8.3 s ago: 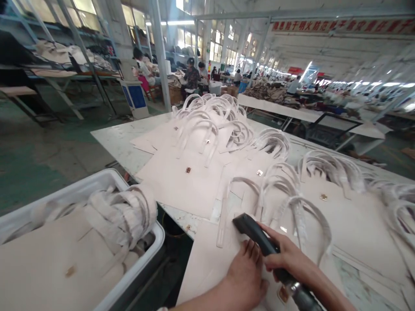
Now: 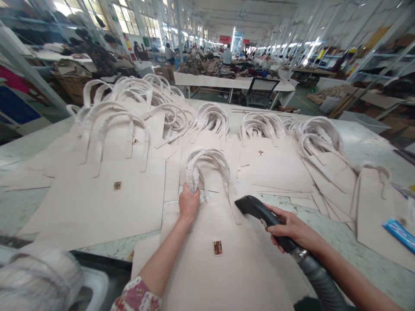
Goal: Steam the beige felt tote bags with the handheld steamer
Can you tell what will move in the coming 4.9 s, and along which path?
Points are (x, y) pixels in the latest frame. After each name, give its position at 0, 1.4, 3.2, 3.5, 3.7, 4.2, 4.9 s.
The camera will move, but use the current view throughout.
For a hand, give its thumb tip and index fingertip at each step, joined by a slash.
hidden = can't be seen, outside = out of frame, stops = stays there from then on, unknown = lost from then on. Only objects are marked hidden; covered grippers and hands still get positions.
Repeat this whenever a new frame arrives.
black handheld steamer with hose: (268, 219) hidden hidden (263, 293) (262, 280) outside outside
bunch of beige felt tote bags: (220, 259) hidden (201, 200) (200, 202) (202, 199) stops

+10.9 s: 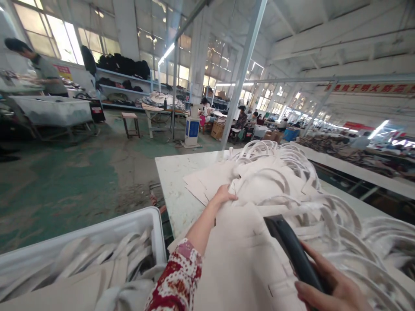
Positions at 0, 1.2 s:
bunch of beige felt tote bags: (243, 259) (235, 272)
left hand: (238, 200)/(234, 190) (229, 214)/(234, 195)

